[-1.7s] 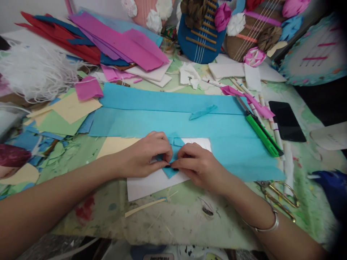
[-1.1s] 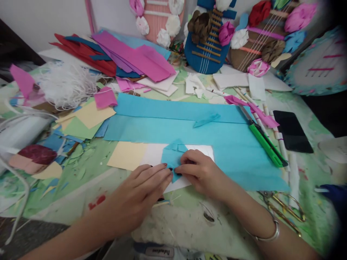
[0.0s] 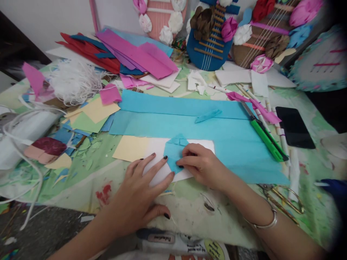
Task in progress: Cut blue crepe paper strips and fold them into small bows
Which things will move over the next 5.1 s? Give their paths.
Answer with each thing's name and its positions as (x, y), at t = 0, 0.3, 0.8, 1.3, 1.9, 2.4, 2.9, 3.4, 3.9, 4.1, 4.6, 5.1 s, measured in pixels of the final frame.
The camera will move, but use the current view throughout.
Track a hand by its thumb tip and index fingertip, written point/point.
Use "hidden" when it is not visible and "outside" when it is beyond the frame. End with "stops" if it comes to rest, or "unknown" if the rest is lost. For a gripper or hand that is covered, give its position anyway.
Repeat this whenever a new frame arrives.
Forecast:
left hand: (168, 207)/(174, 176) (169, 210)/(174, 177) (180, 206)/(180, 174) (181, 204)/(180, 173) (182, 201)/(181, 173) (185, 197)/(185, 169) (182, 196)/(182, 173) (177, 207)/(175, 181) (180, 202)/(179, 176) (178, 203)/(178, 178) (161, 169)/(162, 168) (165, 164)/(162, 163)
right hand: (184, 162)/(177, 166) (184, 161)/(178, 166) (184, 160)/(177, 166) (186, 158)/(182, 162) (195, 162)/(190, 161) (194, 162)/(192, 161) (197, 161)/(193, 161) (197, 162)/(193, 162) (198, 163)/(193, 161) (198, 162)/(193, 160) (176, 179)/(173, 181) (177, 178)/(173, 179)

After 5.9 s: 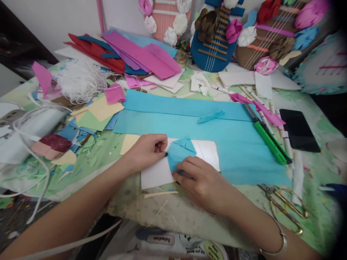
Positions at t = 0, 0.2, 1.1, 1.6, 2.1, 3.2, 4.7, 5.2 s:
left hand: (163, 152)/(160, 152) (161, 148)/(159, 150) (169, 172)/(171, 169) (172, 166)/(172, 167) (169, 173)/(168, 162) (166, 161)/(167, 164) (165, 163)/(165, 166) (165, 161)/(165, 165)
right hand: (180, 178)/(175, 179) (178, 181)/(173, 178) (191, 160)/(187, 161) (188, 170)/(185, 155) (191, 159)/(184, 161) (191, 157)/(193, 160) stops

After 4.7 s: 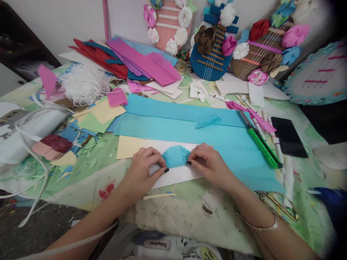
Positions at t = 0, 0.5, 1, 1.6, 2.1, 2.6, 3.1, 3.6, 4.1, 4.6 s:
left hand: (164, 165)/(164, 169) (164, 163)/(164, 168) (163, 165)/(164, 166) (164, 176)/(170, 169) (169, 183)/(171, 169) (174, 187)/(176, 168) (175, 189)/(177, 168) (174, 188)/(175, 168) (176, 190)/(179, 170) (167, 188)/(168, 173)
right hand: (190, 160)/(191, 165) (189, 161)/(191, 165) (189, 161)/(191, 163) (189, 164)/(184, 165) (187, 169)/(184, 171) (187, 168)/(186, 170) (187, 170)/(184, 169) (186, 171)/(184, 170) (187, 171)/(187, 170) (188, 170)/(187, 171)

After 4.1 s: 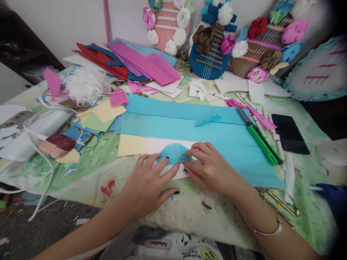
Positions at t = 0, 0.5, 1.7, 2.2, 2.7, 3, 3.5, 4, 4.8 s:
small folded blue crepe paper piece: (175, 153) (174, 153) (175, 153) (176, 157) (172, 160) (169, 162) (175, 157) (181, 150) (178, 153)
left hand: (176, 186)/(178, 167) (167, 184)/(168, 169) (162, 183)/(164, 171) (157, 175)/(160, 164) (169, 177)/(168, 152) (168, 181)/(172, 153) (174, 165)/(180, 146) (170, 160)/(172, 148) (167, 157)/(168, 158)
right hand: (186, 167)/(186, 167) (187, 166)/(186, 168) (188, 166)/(192, 171) (192, 163)/(187, 162) (184, 169)/(179, 166) (191, 167)/(175, 161) (194, 155)/(181, 153) (193, 155)/(184, 152) (190, 160)/(189, 162)

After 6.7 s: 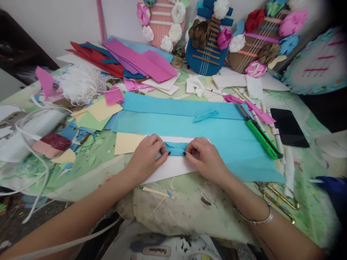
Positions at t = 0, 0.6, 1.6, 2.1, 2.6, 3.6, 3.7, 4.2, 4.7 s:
left hand: (166, 150)/(163, 154) (165, 150)/(163, 153) (166, 169)/(171, 158) (166, 169)/(168, 160) (164, 169)/(168, 160) (162, 167)/(163, 162) (162, 167)/(163, 162) (162, 168)/(170, 157) (162, 169)/(170, 157)
right hand: (189, 153)/(189, 157) (189, 153)/(190, 157) (184, 161)/(184, 165) (185, 162)/(186, 168) (181, 167)/(177, 164) (187, 164)/(189, 170) (188, 165)/(189, 170) (184, 167)/(178, 161) (184, 166)/(180, 163)

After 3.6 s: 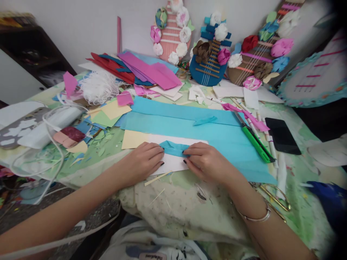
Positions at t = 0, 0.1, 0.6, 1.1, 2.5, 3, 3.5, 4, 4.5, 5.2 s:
small folded blue crepe paper piece: (174, 149) (174, 149) (173, 147) (174, 147) (193, 137) (193, 137) (194, 137) (194, 136) (195, 135) (189, 143)
left hand: (163, 162)/(164, 158) (163, 162)/(164, 158) (163, 164)/(171, 155) (163, 165)/(171, 155) (189, 139)/(184, 137) (193, 137)/(189, 134) (186, 138)/(189, 134) (186, 131)/(186, 136) (189, 136)/(188, 135) (196, 141)/(191, 142)
right hand: (186, 161)/(187, 167) (186, 161)/(188, 167) (183, 163)/(178, 158) (184, 161)/(180, 160) (195, 144)/(195, 135) (198, 137)/(198, 136) (205, 141)/(200, 135) (208, 138)/(202, 137) (203, 135)/(204, 130) (195, 140)/(198, 133)

